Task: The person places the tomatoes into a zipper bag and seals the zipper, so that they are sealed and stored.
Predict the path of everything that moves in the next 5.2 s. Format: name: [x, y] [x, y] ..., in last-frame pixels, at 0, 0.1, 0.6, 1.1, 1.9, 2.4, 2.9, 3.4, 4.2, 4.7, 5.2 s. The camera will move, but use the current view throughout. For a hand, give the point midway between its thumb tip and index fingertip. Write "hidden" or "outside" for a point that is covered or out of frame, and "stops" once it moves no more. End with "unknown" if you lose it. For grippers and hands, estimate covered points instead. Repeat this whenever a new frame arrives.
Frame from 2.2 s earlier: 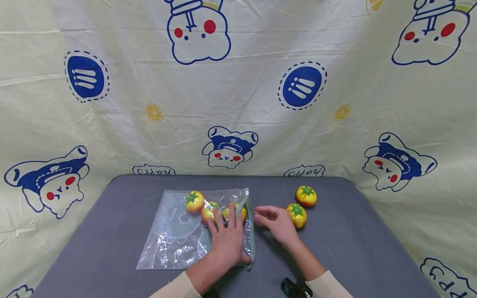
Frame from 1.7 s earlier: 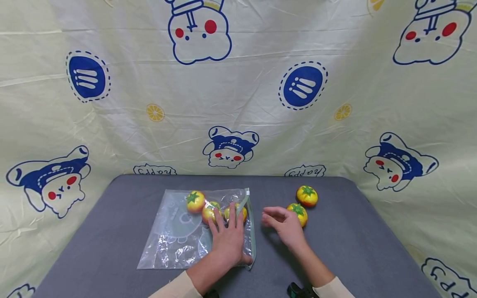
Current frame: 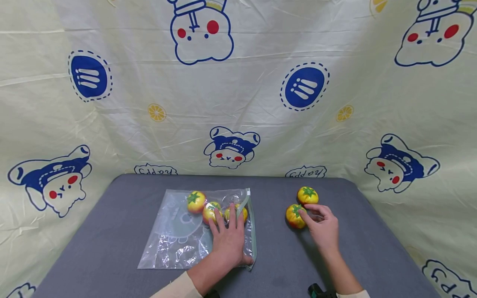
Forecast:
yellow-red tomato: [296, 217] [296, 217] [296, 216] [296, 216] [295, 215] [290, 215] [286, 216] [281, 217] [270, 221] [265, 224] [262, 226]
right hand: [309, 207] [309, 207] [307, 211] [306, 212] [304, 214] [299, 214] [296, 215] [291, 215] [282, 219] [278, 222] [275, 223]

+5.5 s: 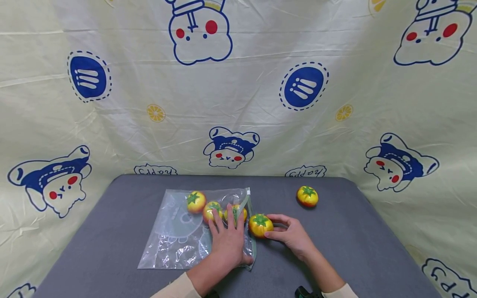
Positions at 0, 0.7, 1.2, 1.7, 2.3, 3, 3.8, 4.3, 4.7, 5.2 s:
yellow-red tomato: [260, 225] [258, 226] [256, 225] [254, 224] [249, 222] [245, 218] [240, 216] [235, 215] stops
yellow-red tomato: [236, 214] [236, 214] [235, 214] [231, 213] [227, 208] [223, 206] [219, 204] [216, 204] stops
yellow-red tomato: [212, 212] [212, 212] [212, 212] [208, 212] [204, 211] [201, 211] [198, 212] stops
yellow-red tomato: [195, 202] [195, 202] [195, 202] [191, 201] [187, 201] [184, 200] [181, 201] stops
right hand: [273, 222] [271, 223] [269, 222] [265, 222] [261, 220] [257, 217] [256, 215] stops

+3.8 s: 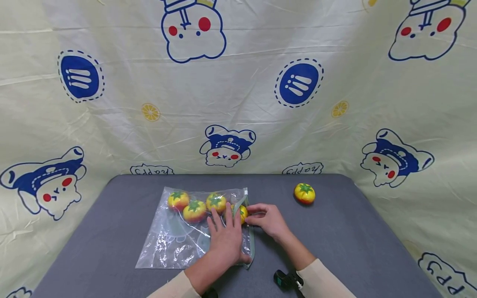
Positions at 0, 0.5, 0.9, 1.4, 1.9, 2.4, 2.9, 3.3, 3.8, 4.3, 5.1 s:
right hand: [254, 214] [251, 211] [251, 211] [253, 211] [260, 211] [274, 207] [288, 202] [300, 197] [310, 190] stops

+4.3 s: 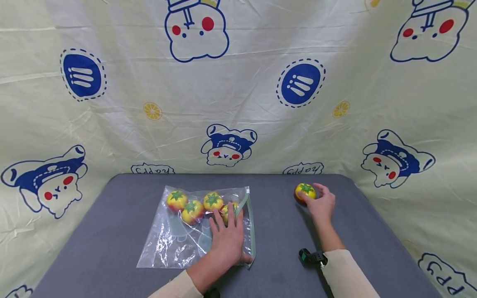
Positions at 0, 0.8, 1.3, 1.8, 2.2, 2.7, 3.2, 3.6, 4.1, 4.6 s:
yellow-red tomato: [305, 194] [304, 193] [304, 194] [304, 194] [305, 194] [304, 194] [305, 197] [304, 200] [300, 205] [295, 209]
right hand: [314, 188] [314, 191] [314, 192] [314, 192] [313, 192] [314, 192] [314, 195] [313, 199] [309, 204] [303, 207]

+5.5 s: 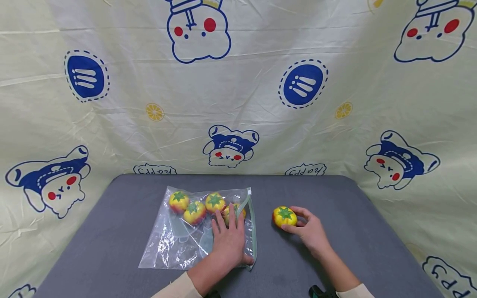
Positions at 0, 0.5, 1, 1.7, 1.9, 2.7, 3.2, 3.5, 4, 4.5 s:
yellow-red tomato: [234, 214] [234, 214] [234, 214] [234, 214] [234, 214] [232, 215] [229, 216] [225, 216] [221, 216] [218, 219]
yellow-red tomato: [284, 218] [277, 222] [269, 224] [259, 225] [257, 224] [255, 223] [251, 223] [249, 221] [246, 220] [243, 219]
right hand: [293, 215] [286, 219] [279, 222] [271, 222] [269, 222] [267, 221] [262, 220] [261, 219] stops

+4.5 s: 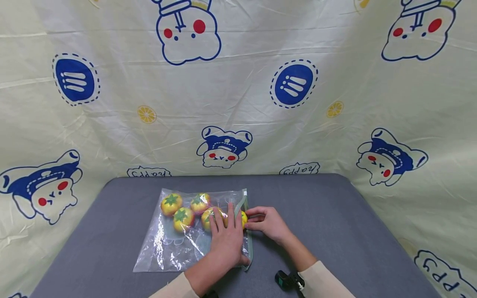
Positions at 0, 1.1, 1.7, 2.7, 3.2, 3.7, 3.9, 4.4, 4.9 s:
right hand: [252, 218] [250, 218] [250, 217] [261, 219] [263, 233] [263, 249] [259, 255] [256, 263] [257, 263]

